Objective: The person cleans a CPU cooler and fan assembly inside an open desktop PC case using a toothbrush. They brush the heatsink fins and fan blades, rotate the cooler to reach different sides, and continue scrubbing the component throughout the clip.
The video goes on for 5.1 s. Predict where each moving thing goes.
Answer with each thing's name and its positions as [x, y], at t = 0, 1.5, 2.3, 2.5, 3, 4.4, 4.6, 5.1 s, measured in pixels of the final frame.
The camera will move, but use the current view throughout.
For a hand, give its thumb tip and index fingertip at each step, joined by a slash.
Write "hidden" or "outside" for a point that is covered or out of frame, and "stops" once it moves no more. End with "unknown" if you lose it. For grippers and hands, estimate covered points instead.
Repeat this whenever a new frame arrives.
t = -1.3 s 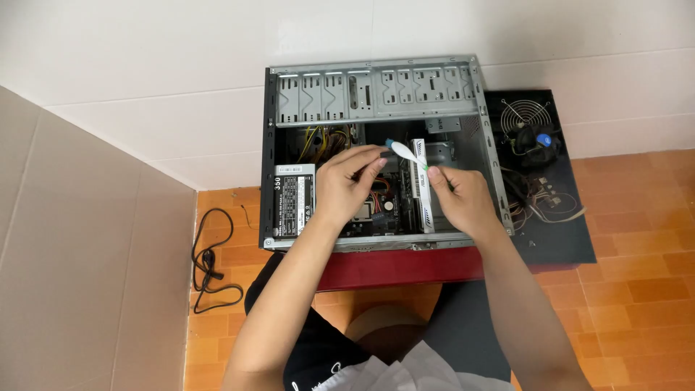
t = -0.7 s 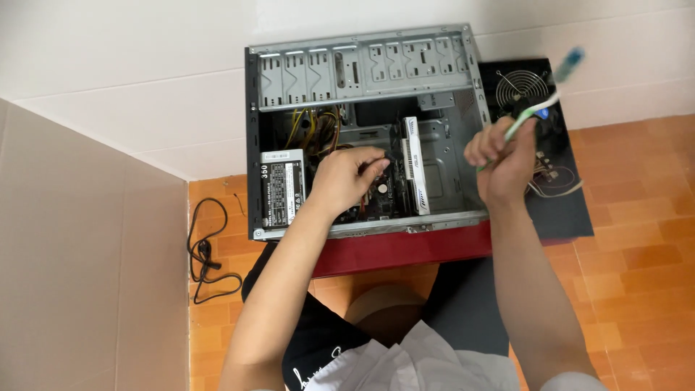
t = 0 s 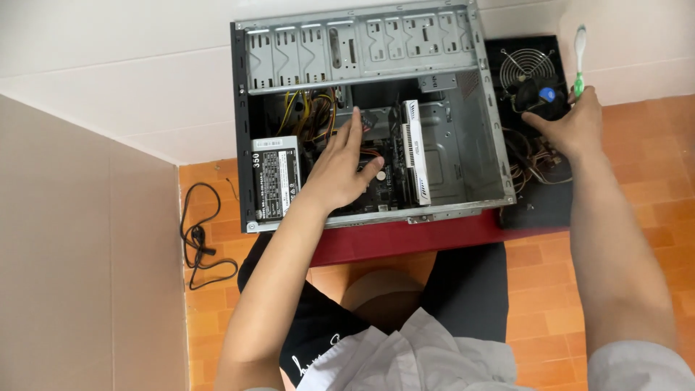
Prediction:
green and white toothbrush: [579, 83] [426, 95] [437, 103] [437, 108] [422, 112] [417, 118] [421, 116] [424, 116]
CPU cooler with fan: [541, 101] [390, 127] [361, 104] [364, 91] [355, 92] [363, 99] stops
left hand: [381, 158]/[356, 108] [406, 181]/[361, 86] [377, 132]/[338, 66] [369, 125]/[357, 47] [353, 119]/[349, 51] [361, 132]/[357, 65] [361, 132]/[357, 65] [361, 130]/[356, 59]
right hand: [524, 115]/[569, 101] [407, 126]/[390, 108] [427, 115]/[429, 135] [433, 117]/[436, 139] [425, 118]/[440, 149] [419, 124]/[437, 153] [421, 126]/[435, 152] [425, 120]/[438, 152]

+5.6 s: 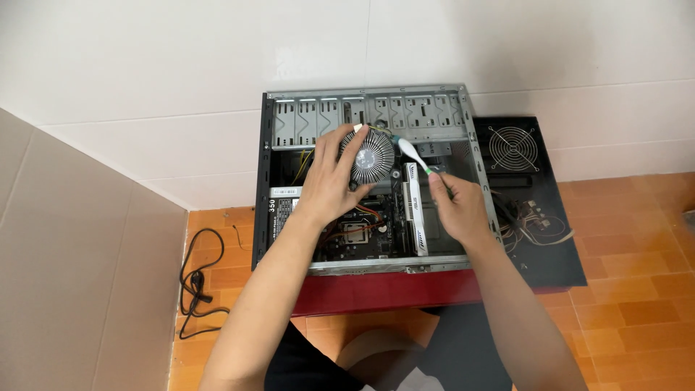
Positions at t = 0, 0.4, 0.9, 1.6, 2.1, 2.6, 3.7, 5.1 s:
left hand: [369, 184]/[367, 127] [377, 183]/[366, 126] [374, 182]/[366, 130] [377, 187]/[377, 139] [379, 190]/[375, 136] [379, 188]/[375, 137] [379, 184]/[370, 136] [376, 182]/[372, 142]
right hand: [432, 176]/[434, 204] [424, 182]/[427, 207] [435, 176]/[431, 201] [433, 175]/[431, 200] [444, 171]/[434, 198] [438, 173]/[432, 198] [427, 181]/[426, 205] [421, 186]/[419, 207]

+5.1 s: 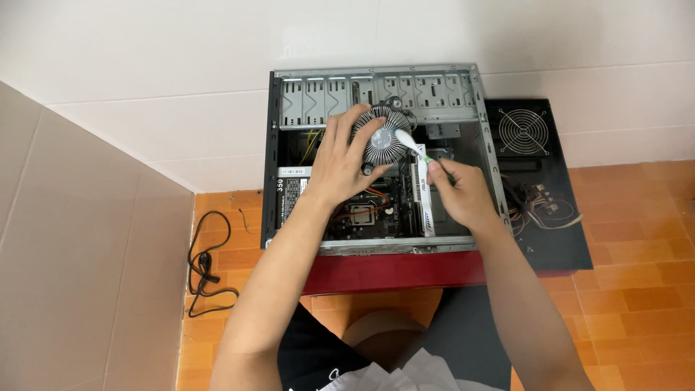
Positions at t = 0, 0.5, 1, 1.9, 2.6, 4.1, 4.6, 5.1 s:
green and white toothbrush: [429, 161] [441, 152] [440, 154] [448, 169] [437, 181] [439, 159] stops
CPU cooler with fan: [382, 136] [381, 136] [384, 137] [416, 164] [410, 169] [378, 135] [380, 138] [383, 141]
left hand: [386, 161]/[384, 119] [385, 162]/[383, 119] [385, 163]/[385, 120] [404, 173]/[426, 154] [410, 192]/[408, 139] [376, 159]/[368, 117] [380, 163]/[374, 119] [380, 165]/[377, 121]
right hand: [431, 166]/[428, 187] [445, 158]/[437, 179] [443, 160]/[434, 181] [426, 176]/[436, 166] [414, 182]/[427, 154] [442, 163]/[438, 191] stops

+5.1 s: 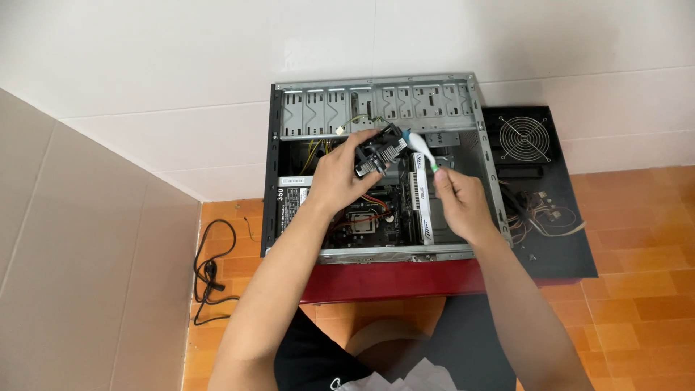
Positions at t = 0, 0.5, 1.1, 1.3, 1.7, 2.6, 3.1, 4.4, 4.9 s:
green and white toothbrush: [435, 168] [427, 176] [420, 173] [429, 175] [429, 171] [429, 167] [423, 170] [429, 163] [423, 167]
left hand: [377, 174]/[373, 131] [377, 175]/[375, 132] [376, 173]/[374, 132] [376, 173]/[371, 130] [375, 164]/[362, 128] [363, 166]/[365, 127] [359, 159]/[366, 125] [358, 166]/[384, 136] [365, 165]/[381, 134]
right hand: [440, 170]/[435, 198] [425, 179]/[431, 205] [422, 178]/[432, 202] [430, 177]/[432, 202] [434, 173]/[432, 199] [436, 171]/[434, 197] [429, 175]/[430, 198] [432, 169]/[437, 195] [426, 173]/[432, 198]

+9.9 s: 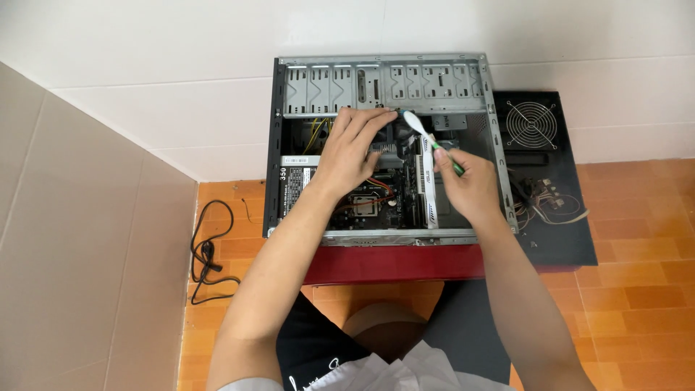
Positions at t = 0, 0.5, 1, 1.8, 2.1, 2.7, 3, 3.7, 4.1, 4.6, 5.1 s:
right hand: [437, 153]/[435, 174] [445, 152]/[438, 170] [436, 157]/[433, 175] [439, 157]/[435, 176] [446, 154]/[438, 174] [443, 152]/[438, 175] [444, 153]/[444, 180] [437, 153]/[442, 186] [439, 155]/[442, 187] [437, 155]/[446, 186] [441, 151]/[445, 182]

